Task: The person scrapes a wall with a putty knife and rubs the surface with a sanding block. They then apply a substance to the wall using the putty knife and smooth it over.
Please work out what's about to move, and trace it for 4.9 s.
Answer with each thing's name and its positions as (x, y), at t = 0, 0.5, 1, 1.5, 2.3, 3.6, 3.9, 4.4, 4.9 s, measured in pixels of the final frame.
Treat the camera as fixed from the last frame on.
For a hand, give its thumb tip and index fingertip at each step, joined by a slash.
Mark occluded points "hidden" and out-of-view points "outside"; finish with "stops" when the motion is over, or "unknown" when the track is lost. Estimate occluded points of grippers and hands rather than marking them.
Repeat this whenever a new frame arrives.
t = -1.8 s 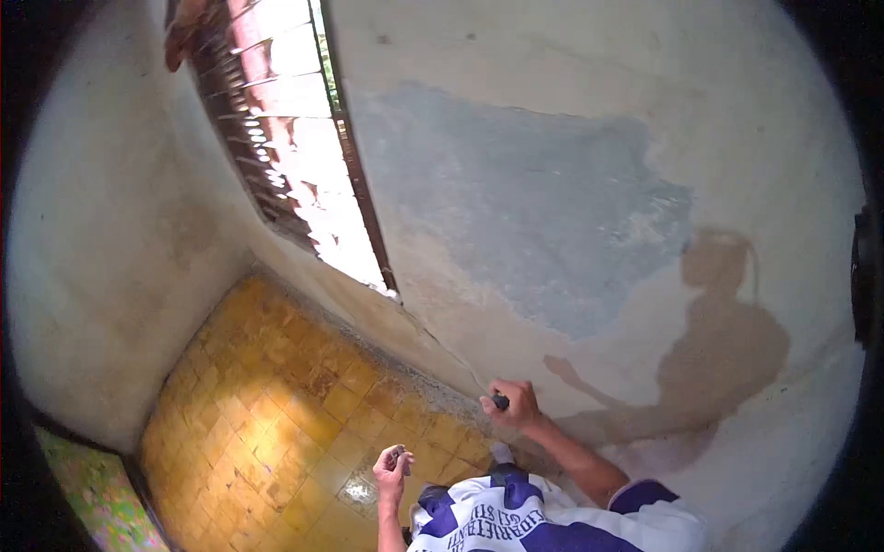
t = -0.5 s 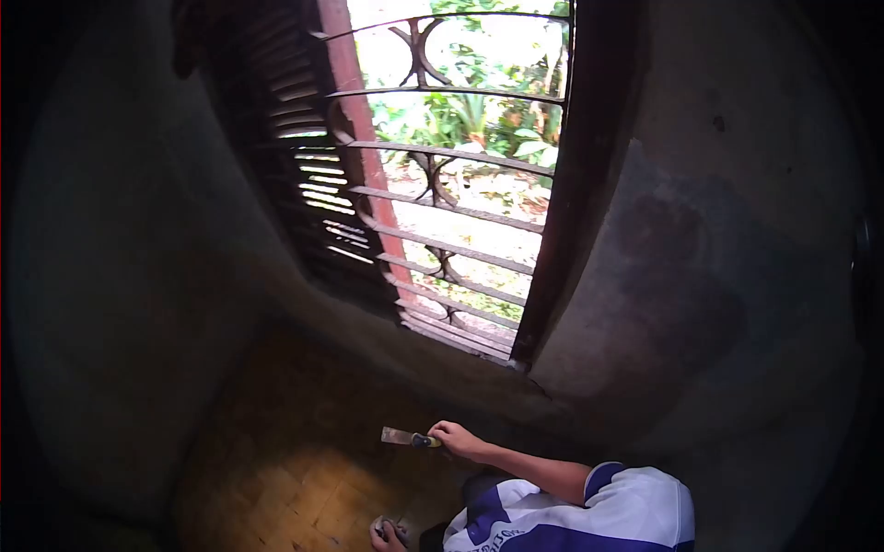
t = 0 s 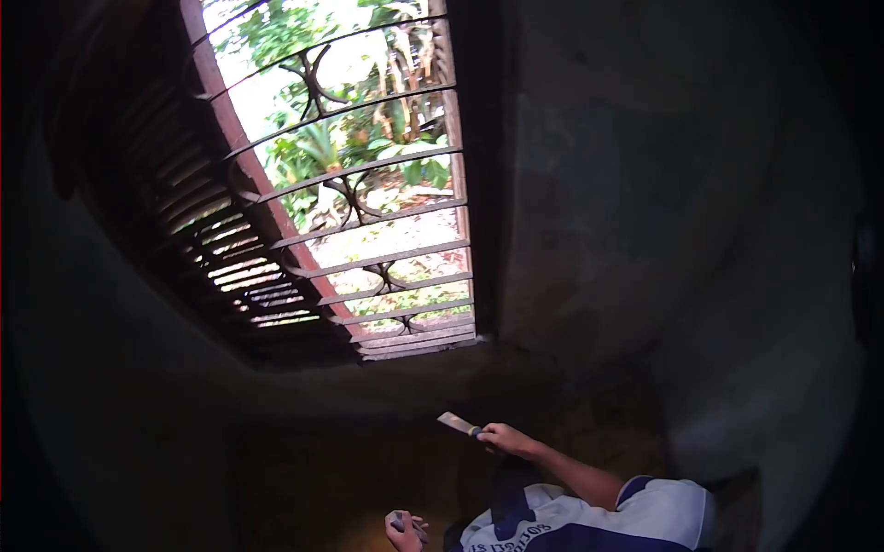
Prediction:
putty knife with black and yellow handle: (472, 431) (526, 463) (543, 378) (535, 351) (545, 277) (556, 267) (556, 279) (544, 276) (573, 289)
small gray sanding block: (398, 523) (395, 464) (434, 414) (464, 351) (440, 324) (444, 318) stops
left hand: (404, 512)/(404, 512) (404, 456)/(405, 458) (443, 418)/(444, 401) (470, 366)/(475, 351) (436, 336)/(457, 326) (442, 333)/(454, 329) stops
right hand: (476, 437)/(480, 443) (521, 475)/(525, 477) (537, 390)/(543, 374) (529, 371)/(533, 358) (564, 286)/(550, 295) (567, 280)/(565, 283) (586, 301)/(566, 302) (551, 277)/(545, 285) (610, 326)/(584, 304)

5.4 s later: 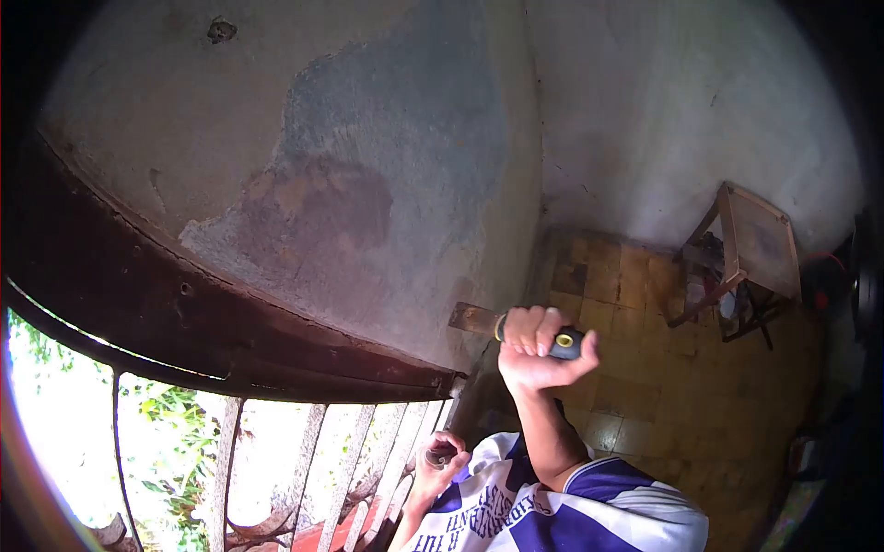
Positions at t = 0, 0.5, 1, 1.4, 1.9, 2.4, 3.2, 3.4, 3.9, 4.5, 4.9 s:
putty knife with black and yellow handle: (507, 328) (485, 331) (478, 348) (488, 341) (495, 345) (494, 339) (488, 345) (482, 343) (490, 340) (510, 336) (495, 341)
small gray sanding block: (439, 455) (441, 461) (446, 464) (443, 469) stops
left hand: (464, 456)/(459, 450) (469, 459)/(460, 451) (474, 463)/(466, 455) (471, 467)/(461, 461) (470, 469)/(461, 462) stops
right hand: (603, 335)/(545, 351) (553, 334)/(503, 346) (527, 356)/(491, 365) (546, 339)/(505, 350) (589, 357)/(531, 364) (583, 343)/(529, 352) (568, 348)/(515, 356) (568, 348)/(513, 356) (576, 342)/(522, 351) (601, 351)/(540, 357) (589, 354)/(527, 360)

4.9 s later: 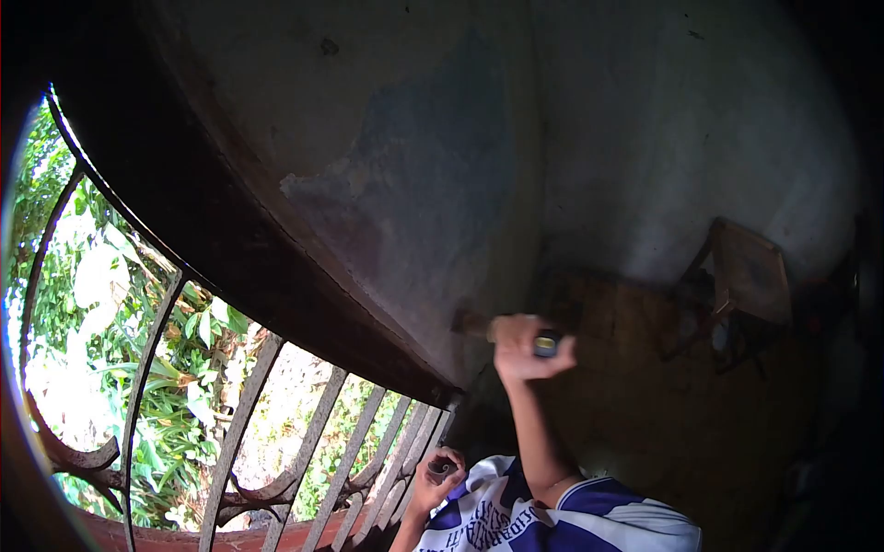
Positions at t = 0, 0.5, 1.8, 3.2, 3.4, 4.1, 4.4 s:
putty knife with black and yellow handle: (499, 331) (478, 343) (515, 326) (502, 329) (477, 337) (488, 330) (511, 326)
small gray sanding block: (441, 469) (444, 460) (447, 448) stops
left hand: (463, 471)/(457, 464) (455, 472)/(457, 461) (459, 456)/(456, 438) stops
right hand: (580, 342)/(526, 350) (534, 339)/(497, 351) (607, 332)/(549, 336) (549, 303)/(535, 331) (486, 313)/(487, 331) (532, 310)/(525, 337) (555, 309)/(544, 335)

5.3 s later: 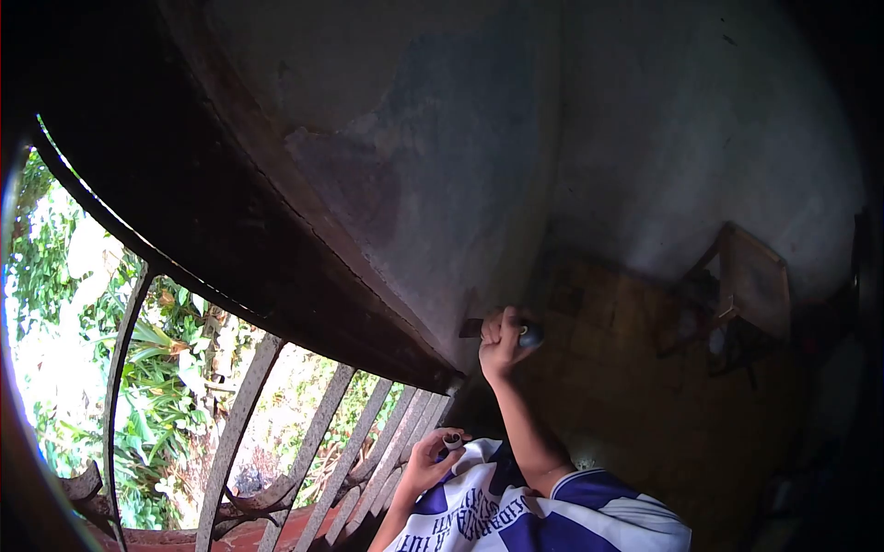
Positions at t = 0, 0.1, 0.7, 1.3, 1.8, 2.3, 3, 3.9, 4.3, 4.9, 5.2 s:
putty knife with black and yellow handle: (493, 330) (502, 330) (502, 326) (498, 329) (547, 372) (570, 395) (554, 354) (490, 180) (490, 180) (504, 174) (553, 162)
small gray sanding block: (453, 442) (451, 440) (449, 438) (452, 439) (465, 452) (462, 459) (498, 429) (479, 468) (448, 476) (451, 467) (447, 473)
left hand: (462, 452)/(463, 433) (461, 450)/(462, 432) (459, 448)/(459, 430) (461, 449)/(461, 430) (475, 464)/(469, 444) (482, 468)/(468, 454) (518, 418)/(514, 411) (493, 452)/(482, 446) (458, 466)/(452, 455) (460, 456)/(456, 445) (458, 461)/(453, 452)
right hand: (504, 309)/(506, 328) (534, 312)/(527, 332) (540, 307)/(530, 330) (527, 315)/(525, 318) (534, 368)/(542, 363) (577, 432)/(591, 421) (555, 385)/(549, 344) (530, 225)/(528, 196) (538, 217)/(533, 192) (535, 205)/(531, 183) (576, 191)/(574, 169)

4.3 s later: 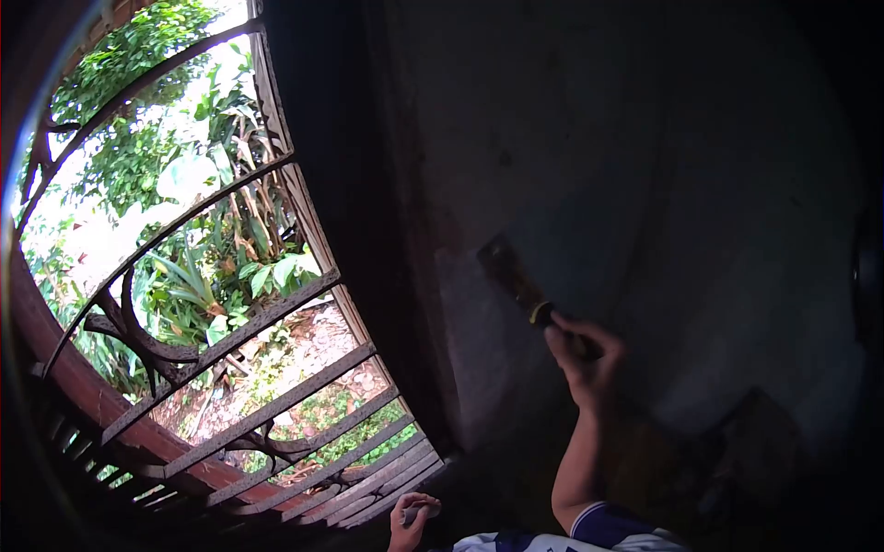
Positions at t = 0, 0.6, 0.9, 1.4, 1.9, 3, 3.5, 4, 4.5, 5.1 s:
putty knife with black and yellow handle: (537, 308) (548, 306) (585, 307) (565, 280) (568, 283) (576, 292) (575, 291) (559, 308) (556, 322) (548, 316)
small gray sanding block: (416, 513) (422, 507) (416, 511) (416, 518) (422, 523) (444, 532) (461, 532) (455, 532) (424, 533) (399, 525)
left hand: (429, 509)/(427, 499) (434, 502)/(435, 492) (430, 506)/(430, 497) (427, 511)/(425, 501) (434, 515)/(434, 507) (456, 521)/(453, 513) (470, 520)/(467, 511) (467, 525)/(461, 516) (433, 526)/(431, 517) (424, 528)/(411, 508)
right hand: (558, 340)/(562, 324) (559, 332)/(563, 317) (593, 331)/(599, 315) (579, 302)/(585, 284) (587, 306)/(592, 288) (590, 314)/(593, 294) (586, 309)/(590, 292) (575, 331)/(578, 318) (572, 343)/(573, 331) (563, 340)/(567, 323)

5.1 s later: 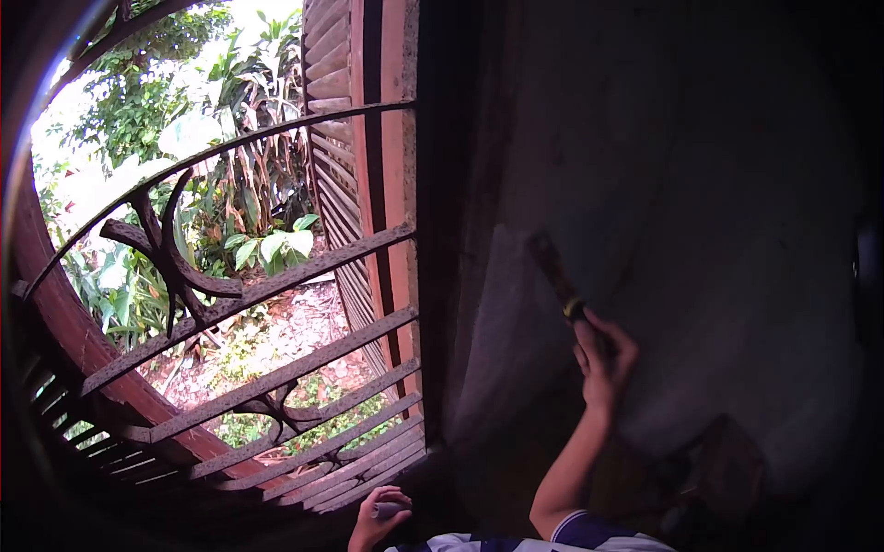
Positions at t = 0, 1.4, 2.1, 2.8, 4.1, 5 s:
putty knife with black and yellow handle: (572, 304) (574, 325) (588, 313) (591, 364) (538, 327) (542, 364)
small gray sanding block: (388, 511) (392, 500) (430, 506) (439, 524) (419, 536) (418, 537)
left hand: (414, 514)/(402, 493) (411, 510)/(404, 487) (450, 513)/(437, 495) (462, 523)/(445, 511) (438, 527)/(416, 518) (439, 529)/(417, 521)
right hand: (585, 326)/(586, 313) (581, 344)/(584, 330) (595, 338)/(600, 321) (609, 396)/(620, 381) (532, 466)/(545, 410) (525, 440)/(556, 412)

